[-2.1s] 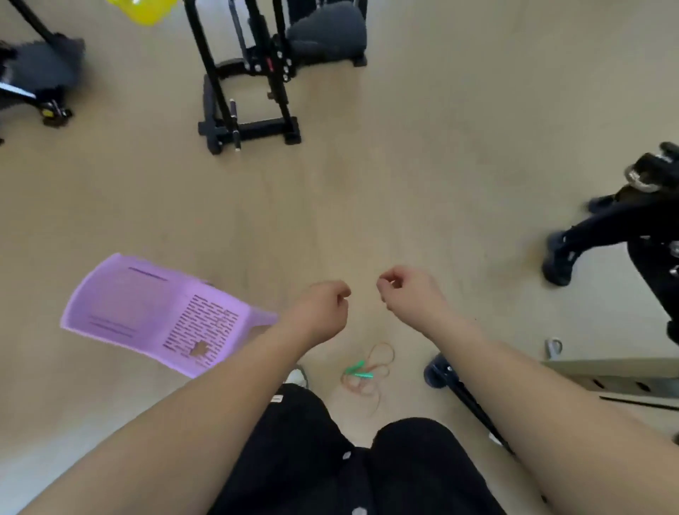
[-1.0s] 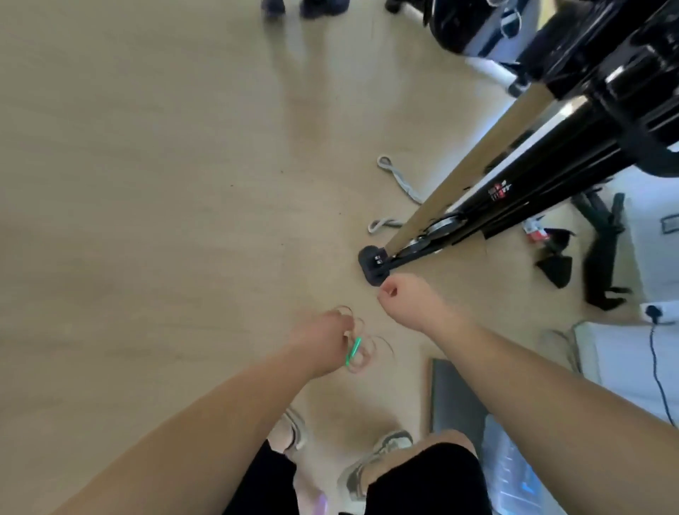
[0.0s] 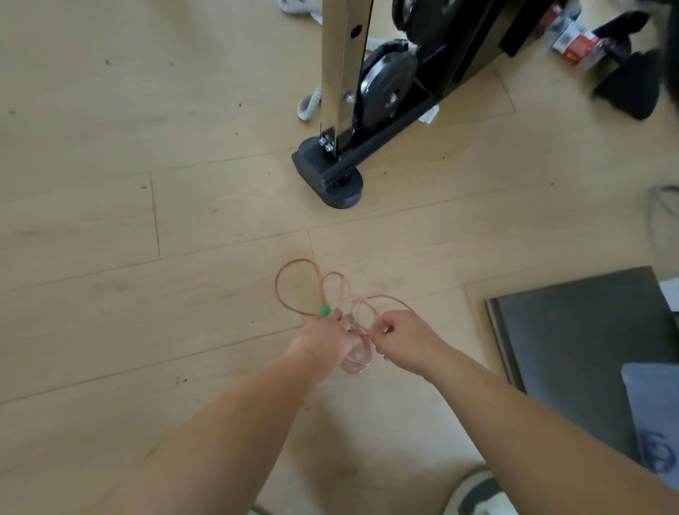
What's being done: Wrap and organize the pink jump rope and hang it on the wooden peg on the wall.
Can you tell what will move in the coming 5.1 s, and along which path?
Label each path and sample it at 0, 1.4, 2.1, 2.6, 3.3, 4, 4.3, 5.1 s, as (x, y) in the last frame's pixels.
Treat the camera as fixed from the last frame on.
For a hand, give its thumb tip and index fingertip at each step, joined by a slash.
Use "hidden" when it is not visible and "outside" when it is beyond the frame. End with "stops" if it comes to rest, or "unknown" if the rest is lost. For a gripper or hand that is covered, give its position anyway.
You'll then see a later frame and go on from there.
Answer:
pink jump rope with green handles: (348, 319) (407, 344) (374, 334) (355, 319) (376, 345) (394, 306) (557, 229) (489, 245)
left hand: (335, 341)/(351, 326) (446, 281)/(480, 248) (385, 221)/(362, 251) (478, 39)/(446, 107) (677, 221)/(628, 279) (467, 143)/(467, 197) (608, 296)/(568, 317) (580, 130)/(549, 196)
right hand: (371, 330)/(373, 341) (535, 130)/(533, 220) (644, 89)/(590, 134) (504, 139)/(441, 191) (544, 134)/(522, 130) outside/(635, 67) (567, 138)/(538, 170) (539, 135)/(492, 181)

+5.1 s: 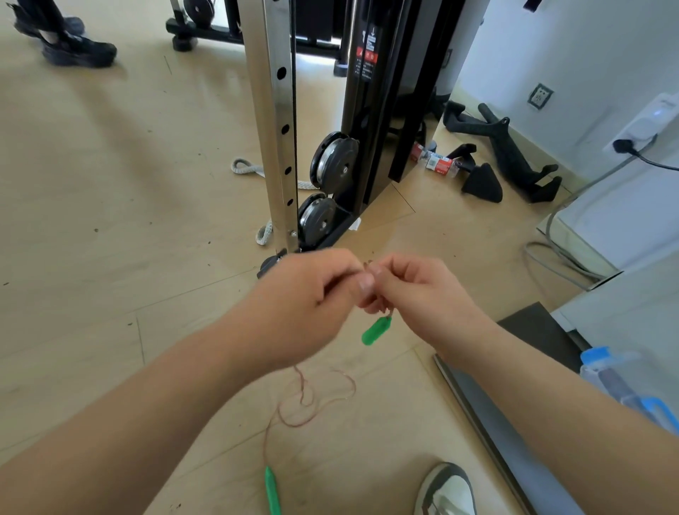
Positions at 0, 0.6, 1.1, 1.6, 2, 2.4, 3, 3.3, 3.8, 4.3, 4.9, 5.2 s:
pink jump rope with green handles: (369, 319) (393, 305) (368, 319) (377, 312) (367, 311) (388, 292) (360, 306) (390, 304) (360, 308) (377, 276) (384, 289) (388, 276)
left hand: (367, 278)/(366, 300) (384, 353)/(381, 364) (336, 277)/(336, 299) (366, 292)/(364, 313) (337, 276)/(340, 293) (376, 327)/(362, 347) (339, 262)/(340, 279) (376, 351)/(378, 362) (340, 268)/(346, 293) (379, 330)/(375, 342) (352, 312)/(361, 331) (381, 321)/(382, 335)
right hand: (376, 267)/(364, 289) (392, 258)/(386, 264) (370, 257)/(355, 277) (371, 274)/(365, 300) (363, 270)/(351, 299) (379, 256)/(370, 263) (362, 268)/(347, 299) (376, 261)/(367, 275) (365, 277)/(351, 300) (371, 278)/(373, 290) (388, 245)/(369, 265) (380, 267)/(382, 278)

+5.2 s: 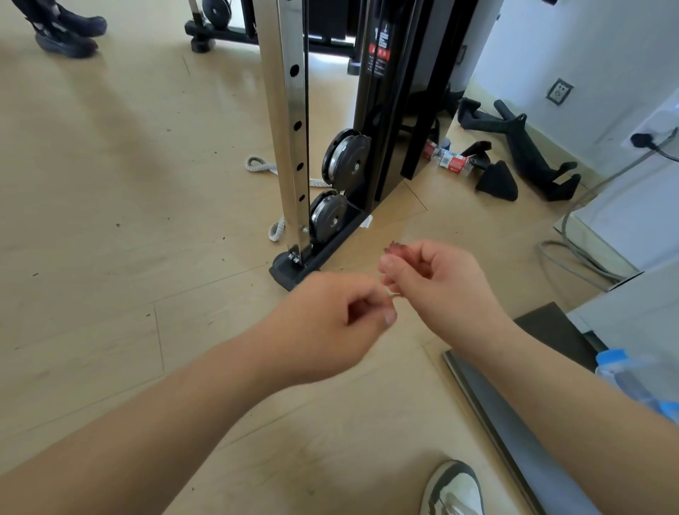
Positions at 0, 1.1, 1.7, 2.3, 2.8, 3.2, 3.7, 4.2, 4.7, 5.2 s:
pink jump rope with green handles: (395, 268) (388, 262) (364, 306) (373, 320) (364, 301) (372, 306) (370, 311) (358, 301) (361, 294) (363, 287)
left hand: (387, 311)/(388, 324) (384, 321)/(393, 328) (349, 280)/(356, 277) (360, 319)/(373, 308) (354, 300)/(357, 298) (358, 311)/(364, 300) (314, 261)/(329, 255) (323, 255)/(332, 248) (385, 306)/(365, 286) (315, 294)/(337, 279)
right hand: (387, 259)/(389, 270) (381, 262)/(388, 277) (355, 304)/(357, 320) (351, 309)/(362, 317) (366, 298)/(364, 283) (375, 288)/(360, 285) (377, 293)/(356, 294) (369, 278)/(348, 269) (377, 270)/(364, 258) (376, 272)/(371, 277)

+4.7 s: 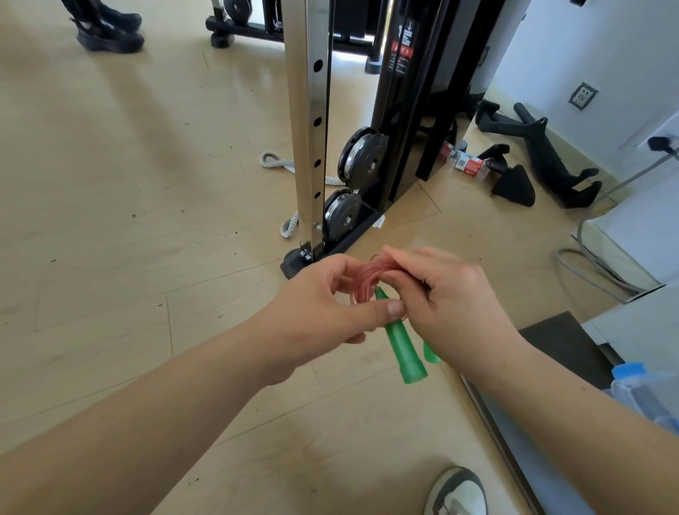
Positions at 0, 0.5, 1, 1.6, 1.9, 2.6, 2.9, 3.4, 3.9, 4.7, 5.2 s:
pink jump rope with green handles: (378, 294) (379, 287) (381, 298) (380, 317) (383, 319) (367, 308) (372, 319) (381, 314) (377, 306) (377, 295) (379, 301)
left hand: (402, 307)/(383, 286) (330, 292)/(353, 278) (338, 291)/(359, 284) (348, 292)/(365, 289) (370, 310)/(396, 276) (363, 295)/(369, 291) (367, 306)/(374, 303) (378, 304)/(385, 299) (365, 294)/(377, 292) (363, 281)/(378, 281) (369, 294)/(381, 295)
right hand: (395, 270)/(381, 257) (394, 272)/(388, 277) (392, 278)/(387, 273) (382, 300)/(370, 299) (381, 299)/(379, 273) (395, 312)/(398, 319) (400, 288)/(390, 301) (407, 268)/(401, 267) (394, 297)/(394, 286) (379, 305)/(370, 293) (385, 316)/(376, 280)

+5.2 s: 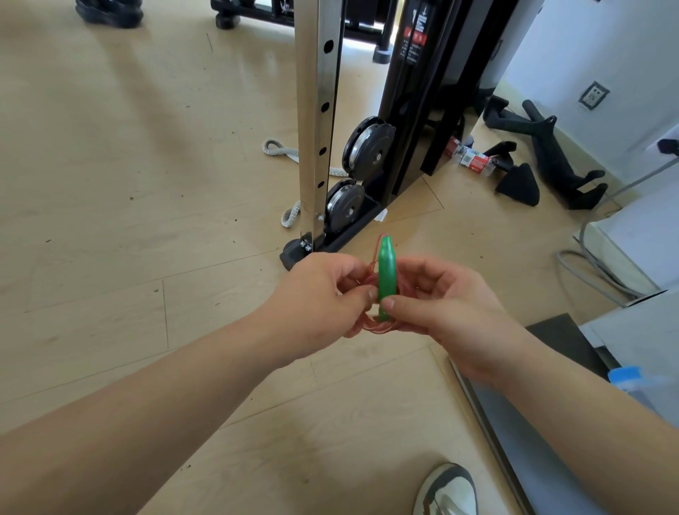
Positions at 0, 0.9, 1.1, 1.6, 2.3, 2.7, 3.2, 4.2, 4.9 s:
pink jump rope with green handles: (382, 295) (385, 302) (390, 315) (388, 309) (380, 306) (373, 303) (407, 287) outside hidden
left hand: (372, 288)/(384, 290) (374, 296)/(383, 290) (378, 299)/(387, 299) (371, 292)/(386, 294) (361, 283)/(374, 285) (359, 277)/(371, 277) (384, 288)/(388, 274) (667, 48)/outside unknown
right hand: (388, 311)/(379, 274) (384, 305)/(383, 280) (396, 316)/(394, 291) (380, 313)/(390, 295) (418, 319)/(388, 291) (382, 304)/(375, 296) (407, 273)/(404, 283) outside unknown

